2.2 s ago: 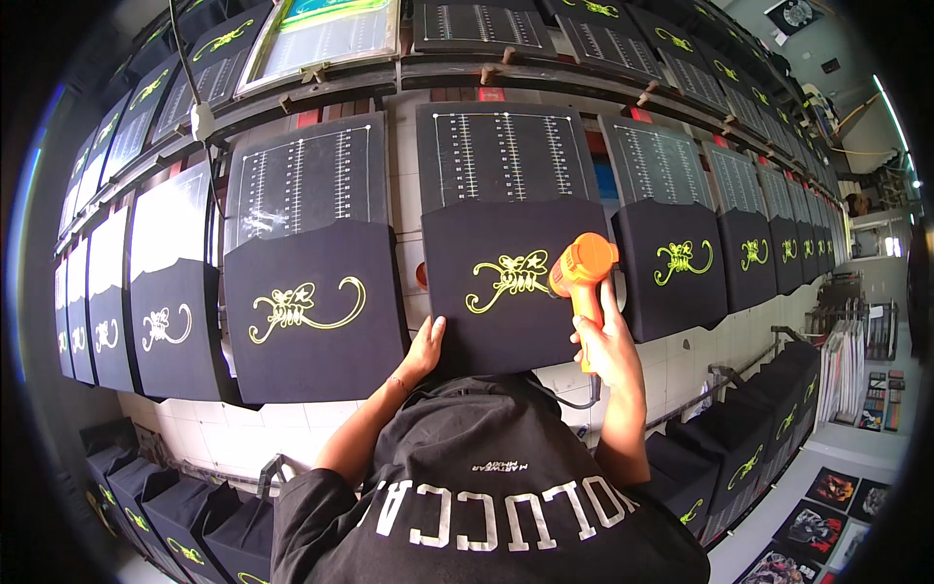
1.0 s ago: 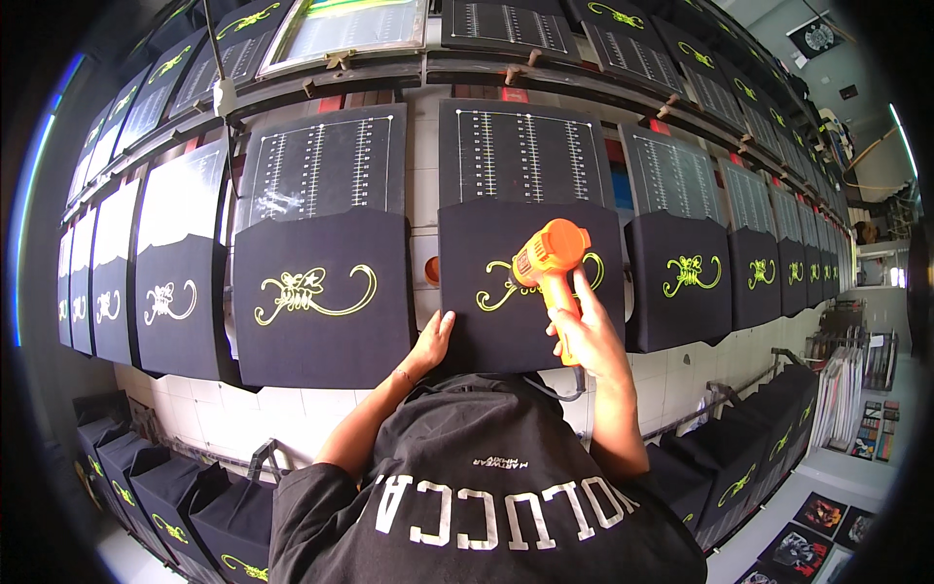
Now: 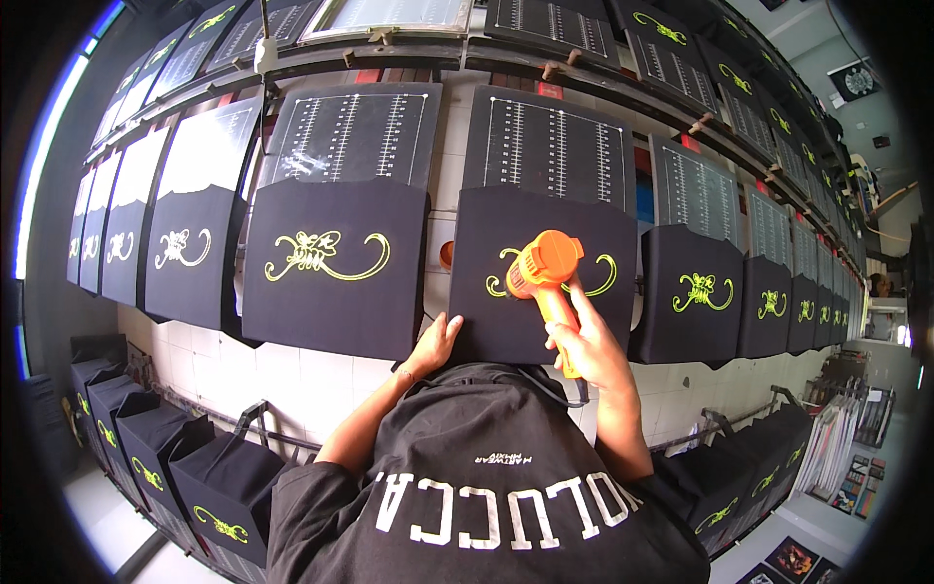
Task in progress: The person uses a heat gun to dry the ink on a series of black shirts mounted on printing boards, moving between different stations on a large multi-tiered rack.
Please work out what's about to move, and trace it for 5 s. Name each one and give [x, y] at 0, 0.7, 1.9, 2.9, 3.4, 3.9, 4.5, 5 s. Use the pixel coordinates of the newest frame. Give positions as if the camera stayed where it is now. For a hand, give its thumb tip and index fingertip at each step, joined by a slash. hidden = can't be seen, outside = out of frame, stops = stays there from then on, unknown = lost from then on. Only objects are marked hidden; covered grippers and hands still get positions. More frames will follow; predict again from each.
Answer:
orange heat gun: [547, 277] [525, 275] [382, 238] [351, 224] [372, 222] [376, 235] [366, 258] [340, 270]
black power cord with white socket: [266, 55] [266, 55] [260, 71] [86, 189] [156, 123] [150, 106] stops
left hand: [460, 319]/[446, 317] [441, 363]/[431, 343] [277, 162]/[274, 164] [127, 286]/[128, 292] [153, 253]/[150, 253] [246, 235]/[245, 223] [269, 242]/[272, 245] [278, 245]/[279, 246]
right hand: [551, 324]/[573, 272] [535, 323]/[548, 267] [360, 288]/[377, 270] [335, 280]/[348, 292] [352, 274]/[363, 285] [357, 289]/[369, 300] [349, 313]/[359, 322] [321, 325]/[335, 331]

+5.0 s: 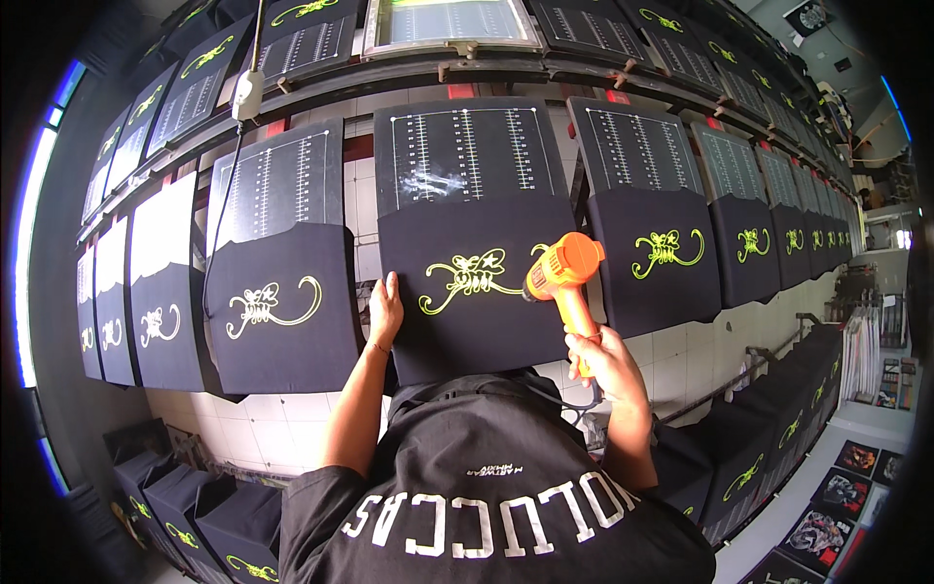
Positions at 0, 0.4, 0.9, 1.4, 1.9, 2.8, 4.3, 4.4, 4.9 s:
orange heat gun: [566, 280] [537, 277] [525, 249] [521, 239] [504, 238] [449, 252] [505, 265] [511, 271] [482, 275]
right hand: [568, 335]/[567, 339] [542, 339]/[540, 334] [528, 311]/[531, 312] [525, 298]/[528, 300] [510, 296]/[517, 302] [466, 311]/[474, 312] [521, 323]/[526, 328] [523, 331]/[528, 336] [502, 335]/[508, 338]

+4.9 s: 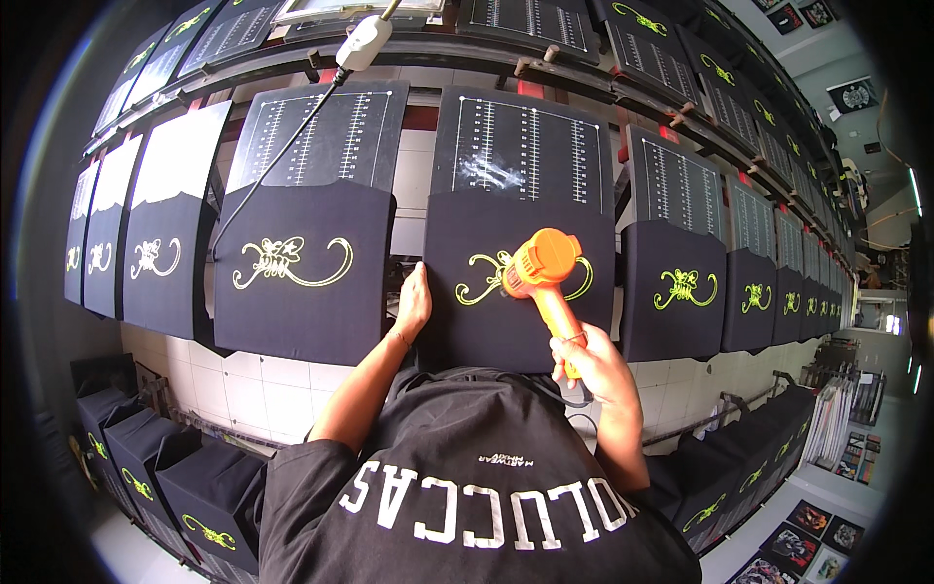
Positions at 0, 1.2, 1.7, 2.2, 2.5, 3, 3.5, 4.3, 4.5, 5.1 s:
orange heat gun: [544, 277] [495, 291] [484, 273] [472, 284] [494, 296] [471, 283] [322, 236] [312, 227] [319, 224] [332, 242]
black power cord with white socket: [363, 44] [363, 44] [363, 44] [363, 44] [363, 44] [358, 44] hidden [49, 221] hidden [91, 141]
left hand: [420, 264]/[429, 269] [404, 332]/[413, 337] [403, 332]/[414, 340] [384, 320]/[395, 332] [265, 182]/[256, 182] [248, 183]/[248, 189] [88, 321]/[97, 335] [90, 310]/[91, 312] [93, 289]/[98, 288] [124, 258]/[126, 259]
right hand: [554, 340]/[554, 343] [525, 348]/[532, 350] [516, 330]/[523, 332] [489, 344]/[499, 343] [505, 358]/[510, 359] [441, 347]/[445, 355] [306, 293]/[317, 304] [298, 283]/[310, 296] [303, 280]/[315, 293] [315, 300]/[325, 312]

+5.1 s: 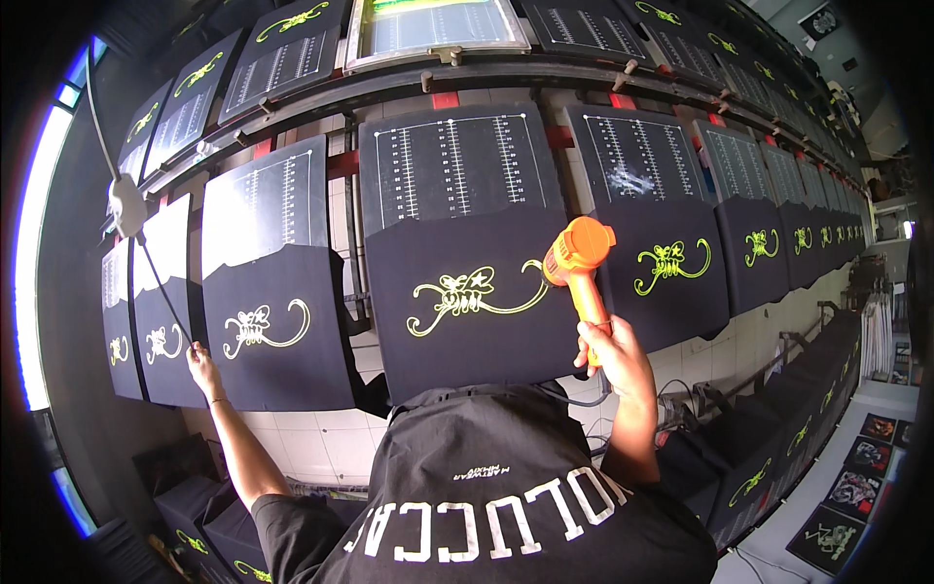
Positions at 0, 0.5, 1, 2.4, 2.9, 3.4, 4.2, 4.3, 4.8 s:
orange heat gun: [579, 266] [575, 290] [548, 304] [481, 265] [453, 270] [495, 287] [469, 288] [455, 290] [425, 274]
black power cord with white socket: [127, 206] [178, 167] [174, 155] stops
left hand: [197, 343]/[198, 344] [208, 335]/[200, 332] [364, 322]/[352, 302] [385, 293]/[380, 287] [384, 303]/[385, 303] [386, 301]/[387, 299] [386, 304]/[386, 300] [388, 310]/[387, 305] [392, 345]/[393, 341]
right hand: [582, 322]/[582, 331] [584, 348]/[582, 353] [555, 365]/[555, 370] [494, 323]/[497, 331] [472, 330]/[478, 334] [504, 350]/[505, 352] [480, 353]/[486, 357] [472, 353]/[478, 356] [449, 333]/[456, 337]

